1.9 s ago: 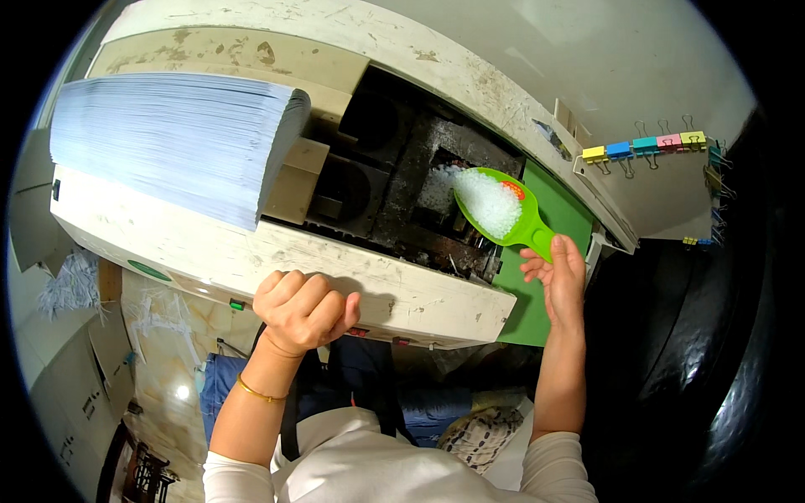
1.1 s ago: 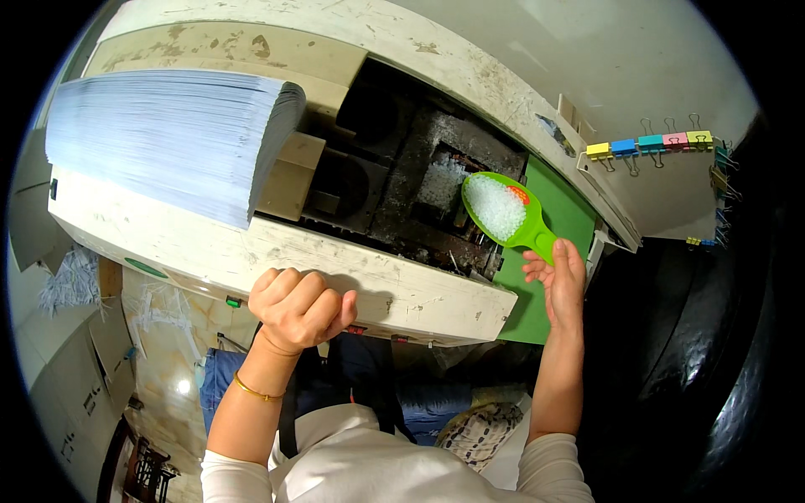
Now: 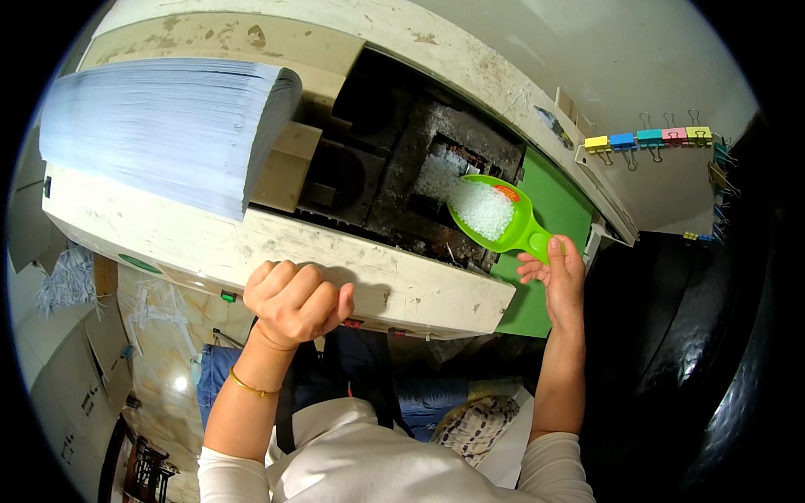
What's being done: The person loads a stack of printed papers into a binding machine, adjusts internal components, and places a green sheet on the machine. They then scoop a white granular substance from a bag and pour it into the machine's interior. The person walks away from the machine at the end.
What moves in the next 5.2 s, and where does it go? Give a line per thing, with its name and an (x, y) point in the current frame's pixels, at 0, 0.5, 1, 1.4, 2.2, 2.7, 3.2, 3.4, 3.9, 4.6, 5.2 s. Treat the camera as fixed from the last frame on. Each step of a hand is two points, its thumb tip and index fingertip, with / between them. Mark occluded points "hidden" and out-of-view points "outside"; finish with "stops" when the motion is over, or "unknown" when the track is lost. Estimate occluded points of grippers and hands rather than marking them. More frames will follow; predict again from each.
green plastic scoop: (499, 215) (494, 217) (494, 216) (493, 217) (502, 227) (499, 222) (507, 205) (509, 201) (504, 199) (515, 207) (508, 206)
right hand: (554, 236)/(538, 238) (552, 237)/(536, 240) (553, 236)/(535, 241) (550, 238)/(531, 241) (556, 249)/(539, 250) (554, 241)/(537, 244) (560, 226)/(544, 229) (563, 223)/(546, 226) (560, 220)/(543, 224) (568, 232)/(552, 233) (562, 226)/(547, 231)

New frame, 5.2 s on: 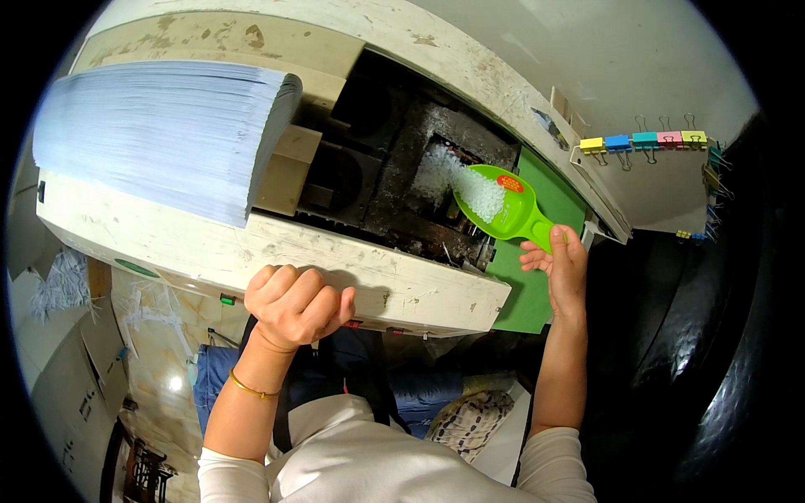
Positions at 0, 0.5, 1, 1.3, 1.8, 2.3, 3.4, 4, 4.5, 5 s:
green plastic scoop: (503, 205) (498, 213) (497, 221) (496, 219) (503, 200) (501, 206) (505, 200) (503, 205) (511, 192) (536, 209)
right hand: (557, 225)/(542, 229) (554, 231)/(538, 235) (553, 237)/(538, 241) (553, 236)/(538, 240) (559, 218)/(542, 221) (557, 223)/(543, 227) (561, 215)/(547, 220) (559, 222)/(546, 224) (567, 212)/(555, 213) (586, 247)/(570, 245)

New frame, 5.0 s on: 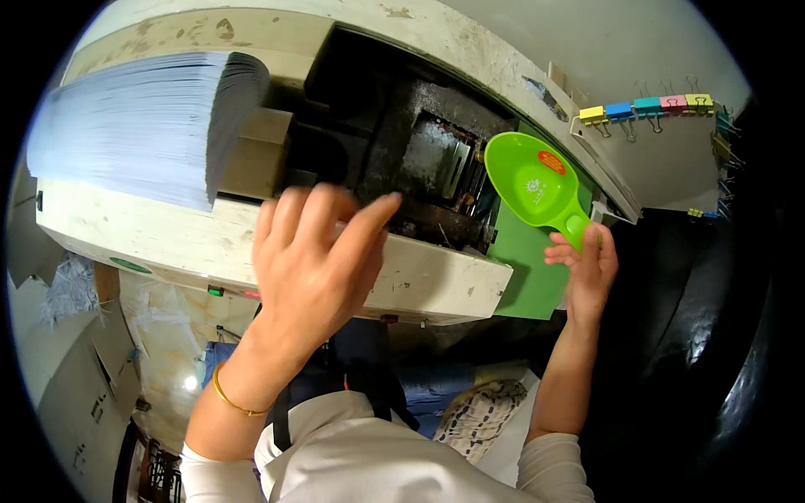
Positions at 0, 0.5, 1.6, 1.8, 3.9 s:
green plastic scoop: (537, 185) (557, 221) (551, 237) (549, 237) (457, 326)
left hand: (373, 227)/(381, 208) (401, 130)/(431, 122) (412, 124)/(429, 120) (415, 135)/(417, 132) (283, 201)/(266, 147)
right hand: (593, 225)/(576, 223) (602, 275)/(584, 264) (595, 285)/(578, 277) (594, 286)/(577, 277) (456, 347)/(452, 345)

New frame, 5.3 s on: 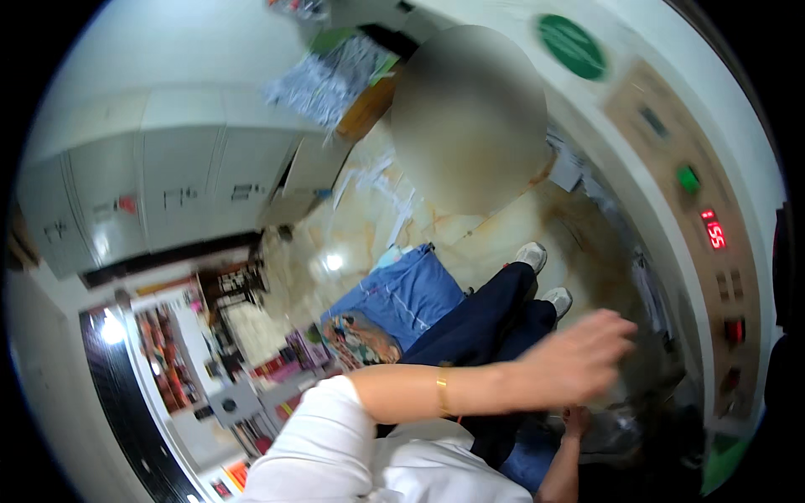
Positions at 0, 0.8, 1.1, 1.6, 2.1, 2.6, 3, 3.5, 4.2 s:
left hand: (592, 395)/(595, 377) (404, 389)/(411, 393) (383, 342)/(394, 345) (416, 305)/(429, 298) (260, 339)/(265, 339) (281, 335)/(285, 334) (248, 361)/(252, 361) (259, 364)/(264, 365) (225, 380)/(228, 381)
right hand: (573, 402)/(572, 410) (515, 204)/(523, 202) (377, 95)/(374, 86) (235, 221)/(232, 214) (276, 168)/(276, 165) (222, 297)/(220, 294) (216, 303)/(217, 301) (216, 335)/(217, 334) (208, 339)/(206, 337)

